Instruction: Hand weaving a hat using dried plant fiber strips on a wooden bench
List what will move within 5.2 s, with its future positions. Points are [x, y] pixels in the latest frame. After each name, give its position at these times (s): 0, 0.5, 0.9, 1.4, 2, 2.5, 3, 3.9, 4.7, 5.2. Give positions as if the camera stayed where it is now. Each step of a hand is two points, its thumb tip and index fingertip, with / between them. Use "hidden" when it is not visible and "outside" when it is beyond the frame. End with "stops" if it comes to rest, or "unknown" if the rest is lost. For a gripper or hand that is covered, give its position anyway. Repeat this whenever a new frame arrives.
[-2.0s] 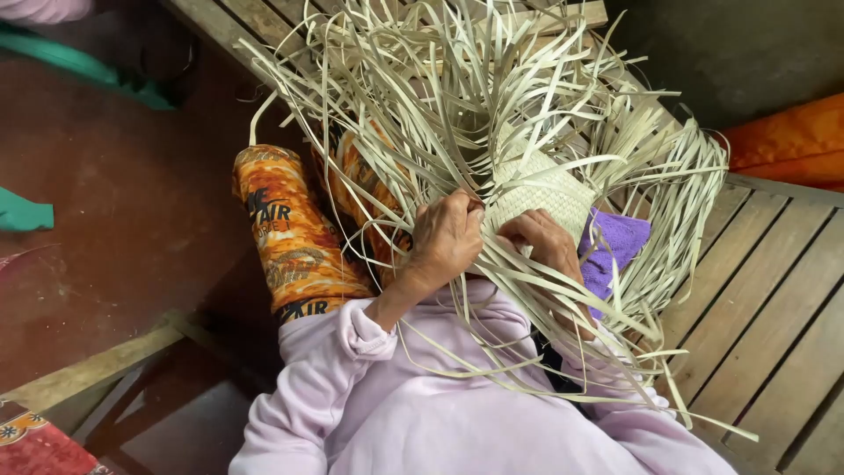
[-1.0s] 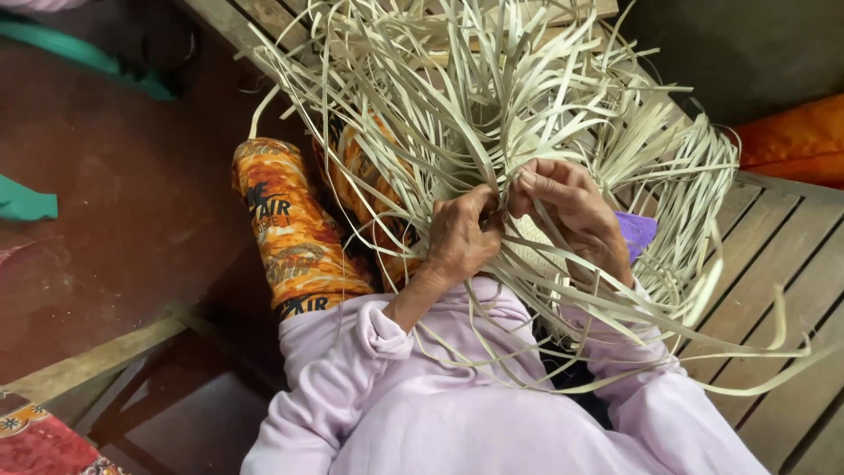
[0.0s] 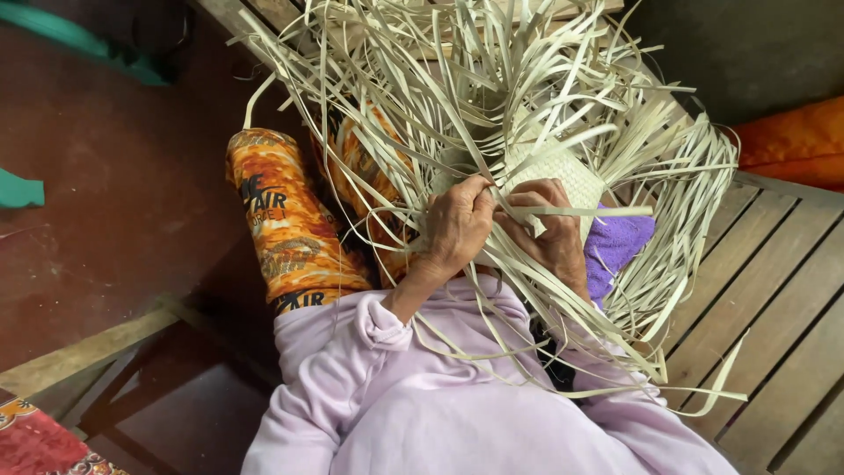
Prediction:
left hand: [488, 192]/[497, 193] [496, 202]/[493, 203] [499, 200]/[493, 201] [501, 213]/[497, 203] [489, 191]/[491, 197] [493, 195]/[489, 203] [496, 196]/[493, 202] [505, 185]/[497, 200] [492, 201]/[470, 212] [478, 197]/[487, 210]
right hand: [495, 215]/[503, 206] [515, 225]/[527, 237] [511, 205]/[510, 208] [529, 171]/[525, 173] [510, 187]/[505, 195] [817, 184]/[664, 181] [516, 188]/[511, 180] [533, 215]/[530, 221] [602, 210]/[598, 194] [490, 187]/[483, 171]

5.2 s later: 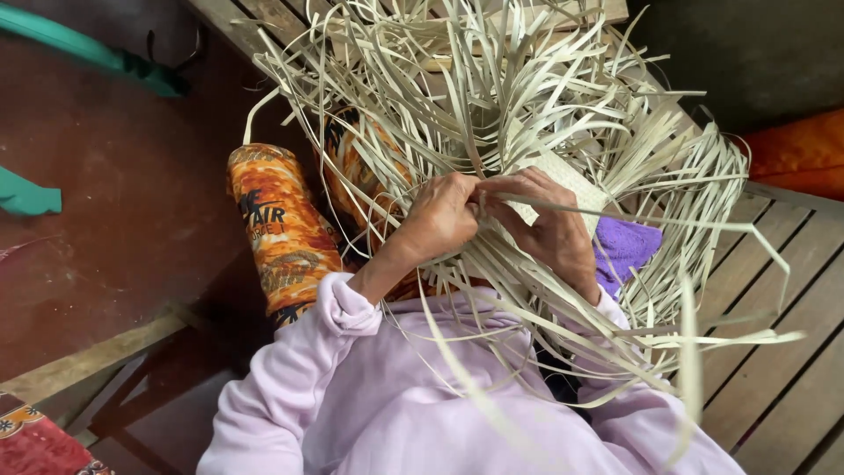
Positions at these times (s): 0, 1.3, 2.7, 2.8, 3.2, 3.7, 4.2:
partly woven straw hat with loose fiber strips: [517, 190] [518, 198] [519, 195] [517, 194] [523, 195] [526, 196] [525, 206]
left hand: [476, 212]/[484, 225] [492, 217]/[490, 229] [492, 224]/[490, 231] [497, 223]/[497, 227] [499, 213]/[501, 223] [506, 214]/[503, 221] [507, 220]/[495, 226]
right hand: [485, 204]/[478, 188] [496, 264]/[488, 258] [528, 188]/[517, 180] [509, 202]/[514, 196] [517, 238]/[519, 232] [533, 226]/[533, 235] [585, 174]/[573, 177]

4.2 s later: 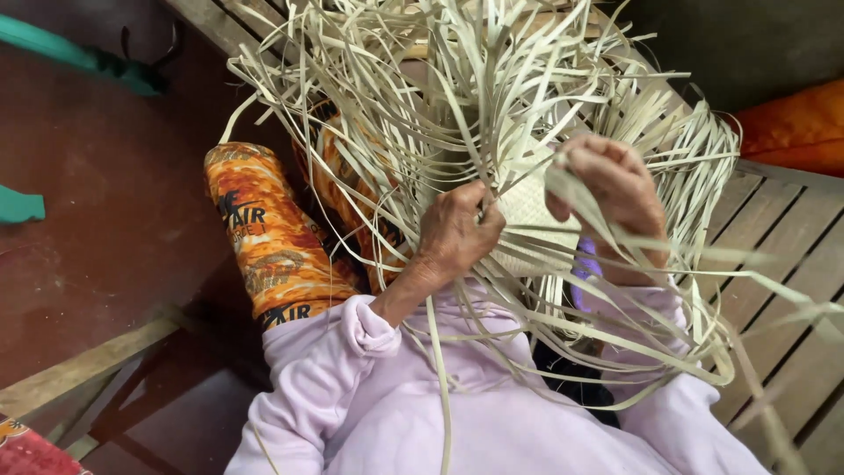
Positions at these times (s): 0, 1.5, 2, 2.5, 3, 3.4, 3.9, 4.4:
partly woven straw hat with loose fiber strips: [510, 197] [520, 177] [492, 65] [484, 109] [485, 126] [487, 123] [479, 96] [481, 87]
left hand: [494, 212]/[483, 218] [538, 155]/[525, 160] [524, 84]/[509, 79] [459, 160]/[449, 164] [455, 178]/[440, 186] [449, 170]/[431, 183] [453, 146]/[452, 146] [445, 147]/[449, 134]
right hand: [569, 162]/[557, 165] [528, 264]/[512, 239] [538, 248]/[505, 214] [533, 266]/[482, 231] [774, 166]/[742, 115] outside [465, 148]/[458, 144] [457, 140]/[465, 135]

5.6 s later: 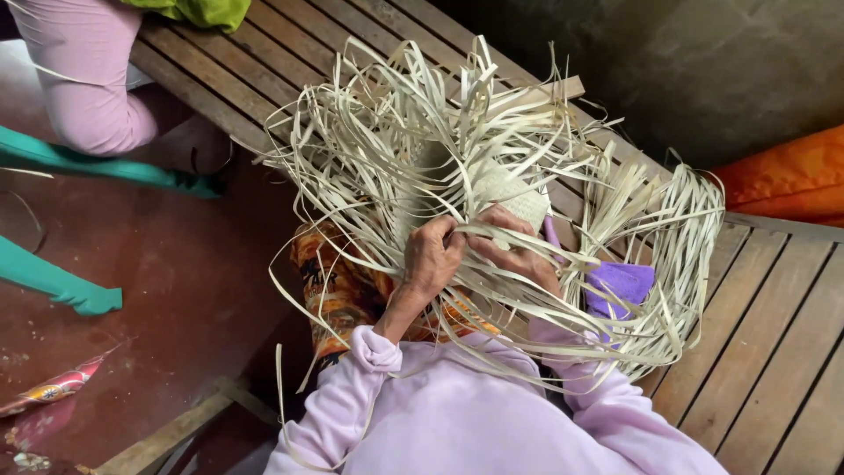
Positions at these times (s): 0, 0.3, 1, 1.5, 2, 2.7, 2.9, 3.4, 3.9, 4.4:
partly woven straw hat with loose fiber strips: [475, 201] [474, 205] [461, 207] [462, 208] [457, 207] [461, 209] [464, 212] stops
left hand: [459, 232]/[461, 237] [456, 232]/[454, 238] [439, 238]/[424, 249] [419, 239]/[420, 249] [420, 246]/[423, 248] [444, 241]/[449, 244] [446, 241]/[452, 242] [458, 251]/[453, 255] [446, 244]/[450, 244] [450, 238]/[450, 242]
right hand: [469, 242]/[475, 235] [487, 261]/[494, 251] [455, 284]/[451, 222] [449, 276]/[447, 241] [425, 243]/[419, 230] [450, 257]/[450, 253] [455, 265]/[460, 263] [453, 236]/[458, 248] [449, 239]/[446, 223] [463, 262]/[464, 250]

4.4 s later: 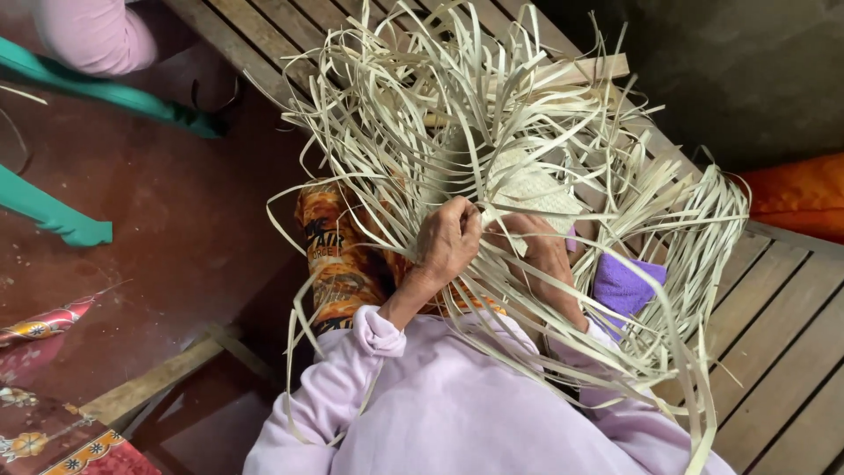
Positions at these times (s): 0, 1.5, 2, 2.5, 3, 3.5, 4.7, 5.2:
left hand: [475, 215]/[473, 219] [470, 220]/[469, 228] [472, 222]/[474, 227] [480, 213]/[474, 223] [474, 214]/[470, 229] [276, 198]/[269, 196] [459, 231]/[464, 229] [466, 226]/[470, 232]
right hand: [488, 243]/[490, 231] [558, 242]/[544, 240] [477, 215]/[481, 209] [468, 238]/[478, 241] [496, 269]/[496, 232] [492, 240]/[483, 239] [478, 221]/[475, 222] [482, 254]/[474, 251]

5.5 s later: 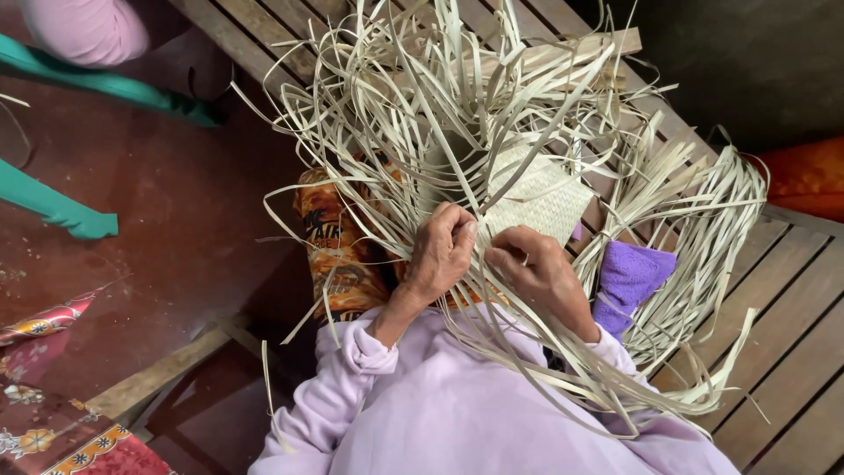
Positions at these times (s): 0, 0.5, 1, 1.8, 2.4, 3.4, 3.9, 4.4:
left hand: [470, 222]/[473, 227] [479, 224]/[474, 230] [469, 220]/[480, 223] [484, 220]/[479, 227] [488, 229]/[479, 239] [489, 207]/[473, 227] [486, 206]/[492, 196] [489, 205]/[493, 204]
right hand: [487, 253]/[489, 260] [494, 204]/[485, 223] [477, 221]/[483, 212] [509, 229]/[505, 246] [500, 207]/[497, 191] [546, 213]/[530, 212] [493, 194]/[491, 175] [492, 199]/[492, 190]

